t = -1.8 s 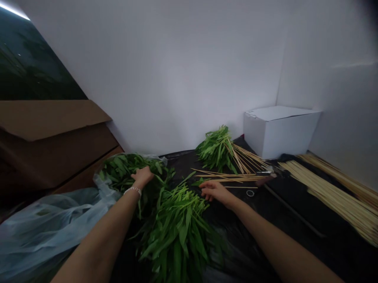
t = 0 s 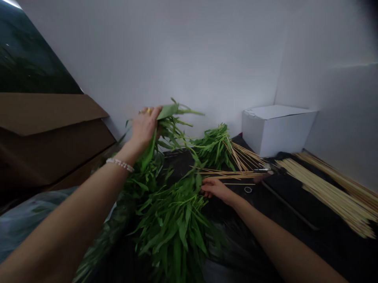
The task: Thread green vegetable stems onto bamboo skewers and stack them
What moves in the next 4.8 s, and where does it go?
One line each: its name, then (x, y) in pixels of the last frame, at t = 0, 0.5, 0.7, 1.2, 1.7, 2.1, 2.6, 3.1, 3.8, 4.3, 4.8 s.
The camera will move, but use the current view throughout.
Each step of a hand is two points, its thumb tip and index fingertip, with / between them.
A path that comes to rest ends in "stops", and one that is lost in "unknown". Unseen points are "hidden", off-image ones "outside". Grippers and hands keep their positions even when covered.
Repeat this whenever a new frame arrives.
bunch of water spinach: (161, 134) (163, 180) (166, 181) (158, 179) stops
thick leafy water spinach stalk: hidden hidden hidden (194, 173) (206, 168) (204, 168) (193, 166) (183, 174) (184, 179) (184, 179) (186, 170)
left hand: (159, 124)/(160, 109) (156, 173)/(163, 168) (165, 173)/(173, 171) (161, 182)/(163, 185) (205, 176)/(210, 173) (159, 155)/(157, 152) (160, 175)/(161, 172) (160, 173)/(162, 171) (168, 177)/(173, 172) (160, 177)/(163, 178) (136, 171)/(133, 172)
right hand: (200, 188)/(199, 187) (201, 189)/(199, 186) (203, 190)/(200, 187) (214, 179)/(212, 177) (210, 169)/(207, 169) (214, 165)/(212, 165) (207, 172)/(203, 170) (200, 189)/(189, 182) (197, 194)/(185, 191) (198, 194)/(186, 191) (202, 172)/(203, 170)

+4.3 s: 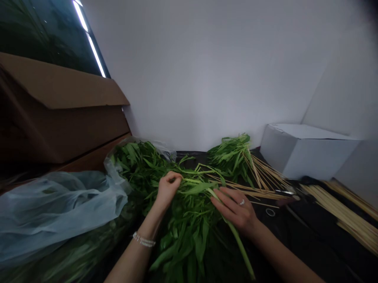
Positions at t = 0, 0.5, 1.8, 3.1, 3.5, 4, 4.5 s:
thick leafy water spinach stalk: (206, 186) (209, 177) (210, 190) (210, 181) (209, 193) (206, 189) (204, 177)
left hand: (178, 178)/(180, 180) (154, 166)/(150, 167) (197, 190)/(199, 187) (168, 171)/(166, 166) (201, 191)/(210, 185) (189, 187)/(193, 186) (166, 167)/(167, 165)
right hand: (222, 206)/(211, 201) (229, 183)/(226, 180) (227, 183)/(224, 191) (224, 190)/(219, 186) (216, 201)/(208, 197) (221, 196)/(217, 189) (235, 180)/(231, 177)

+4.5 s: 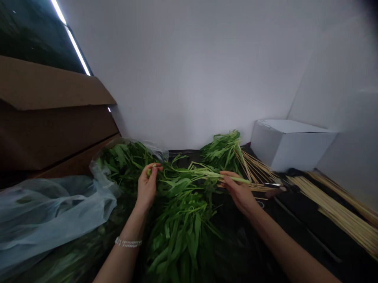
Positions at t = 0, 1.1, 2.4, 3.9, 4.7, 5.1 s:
thick leafy water spinach stalk: (195, 175) (195, 189) (198, 173) (209, 176) (215, 183) (183, 157)
left hand: (156, 166)/(158, 165) (187, 190)/(190, 188) (180, 168)/(186, 167) (206, 172)/(212, 169) (215, 187)/(210, 187) (171, 132)/(173, 134)
right hand: (225, 176)/(222, 173) (210, 191)/(207, 185) (220, 182)/(217, 175) (213, 188)/(212, 191) (218, 186)/(213, 189) (224, 178)/(220, 182)

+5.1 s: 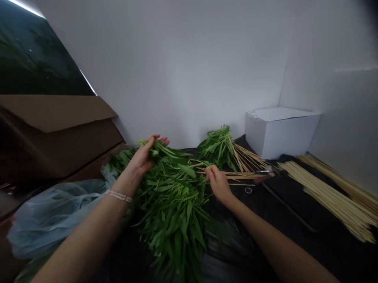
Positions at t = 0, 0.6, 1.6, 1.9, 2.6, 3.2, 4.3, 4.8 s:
thick leafy water spinach stalk: (168, 156) (156, 176) (172, 213) hidden hidden hidden hidden hidden
short green stem piece: (208, 171) (206, 177) (223, 202) stops
slender water spinach stalk: hidden hidden hidden (201, 164) (213, 164) (218, 164) (218, 165) (213, 163)
left hand: (156, 136)/(159, 138) (148, 147)/(153, 147) (193, 171)/(192, 174) (207, 165)/(203, 174) (208, 177)/(210, 174) (204, 174)/(203, 178) (211, 175)/(213, 175) (205, 171)/(205, 171)
right hand: (208, 170)/(206, 174) (201, 177)/(200, 179) (214, 180)/(206, 177) (208, 181)/(200, 177) (216, 161)/(214, 163) (222, 158)/(221, 164) (224, 158)/(218, 162) (224, 157)/(223, 161)

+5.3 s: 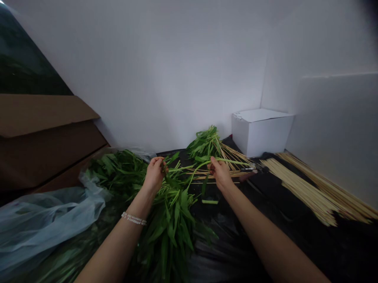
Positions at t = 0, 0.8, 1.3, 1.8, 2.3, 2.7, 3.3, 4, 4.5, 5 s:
slender water spinach stalk: (198, 167) (199, 163) (197, 166) (188, 170) (194, 170) (195, 172) (172, 176) (163, 198) (145, 207) (140, 230)
left hand: (164, 158)/(162, 159) (191, 169)/(192, 169) (188, 172)/(188, 176) (166, 151)/(166, 153) (197, 173)/(197, 178) (196, 174)/(195, 175) (170, 151)/(173, 153) (180, 183)/(180, 175) (142, 190)/(150, 194) unknown
right hand: (212, 156)/(212, 163) (213, 154)/(210, 163) (207, 158)/(206, 165) (212, 155)/(210, 164) (196, 166)/(199, 175) (196, 167)/(198, 178) (204, 161)/(203, 169) (192, 175)/(192, 182) (187, 190)/(192, 188) (188, 190)/(192, 191)

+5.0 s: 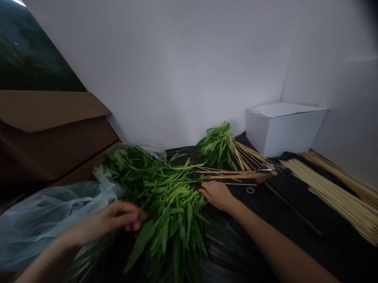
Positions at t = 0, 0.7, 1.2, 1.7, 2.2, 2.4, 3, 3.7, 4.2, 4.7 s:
leafy water spinach stalk: hidden (179, 153) (200, 161) (199, 169) (197, 172) (198, 172) (199, 172) (195, 175) (196, 174) (198, 175)
right hand: (200, 190)/(203, 191) (199, 181)/(199, 184) (210, 164)/(207, 170) (217, 161)/(217, 162) (215, 162)/(214, 165) (213, 164)/(212, 164) (209, 166)/(208, 167) (212, 165)/(211, 168) (211, 166)/(209, 166) (209, 172)/(208, 167)

